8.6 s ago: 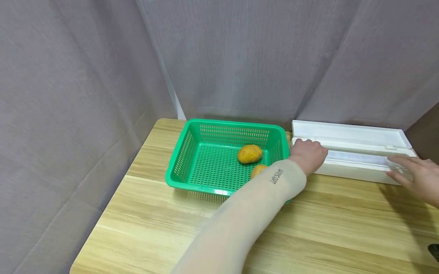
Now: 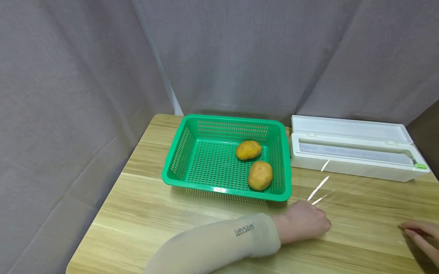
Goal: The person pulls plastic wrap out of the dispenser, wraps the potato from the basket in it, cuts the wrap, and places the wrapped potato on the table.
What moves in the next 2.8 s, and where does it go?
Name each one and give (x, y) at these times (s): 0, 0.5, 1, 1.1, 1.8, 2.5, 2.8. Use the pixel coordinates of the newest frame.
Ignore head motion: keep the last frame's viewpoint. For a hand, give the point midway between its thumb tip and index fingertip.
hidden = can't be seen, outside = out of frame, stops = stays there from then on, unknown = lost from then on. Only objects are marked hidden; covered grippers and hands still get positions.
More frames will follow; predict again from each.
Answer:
left hand: (324, 228) (323, 220) (327, 220) (327, 219) (334, 223) (316, 188) (298, 166)

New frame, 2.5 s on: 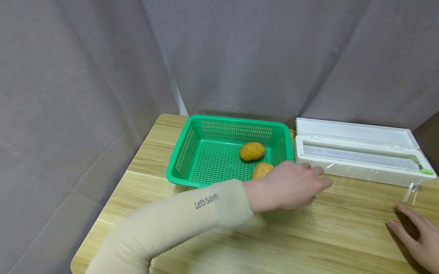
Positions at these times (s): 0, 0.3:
left hand: (320, 190) (301, 168)

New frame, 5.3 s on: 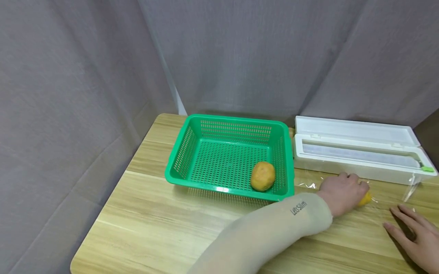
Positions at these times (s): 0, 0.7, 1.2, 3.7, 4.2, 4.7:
clear plastic wrap: (367, 205) (367, 205) (367, 205) (364, 205) (369, 200) (369, 195)
left hand: (367, 191) (363, 191) (364, 196) (331, 216) (334, 198) (332, 184)

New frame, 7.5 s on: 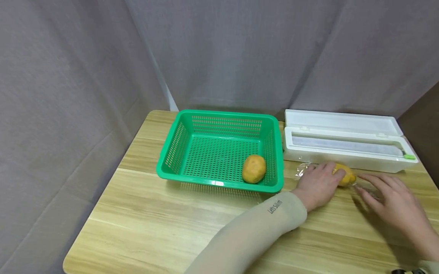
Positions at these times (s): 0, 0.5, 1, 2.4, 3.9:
oblong yellow potato: (342, 174) (342, 174) (343, 173) (351, 171) (349, 165)
clear plastic wrap: (349, 178) (347, 176) (347, 175) (353, 173) (350, 164)
left hand: (345, 179) (346, 177) (345, 176) (350, 172) (348, 164)
right hand: (365, 178) (357, 178) (355, 176) (360, 172) (363, 165)

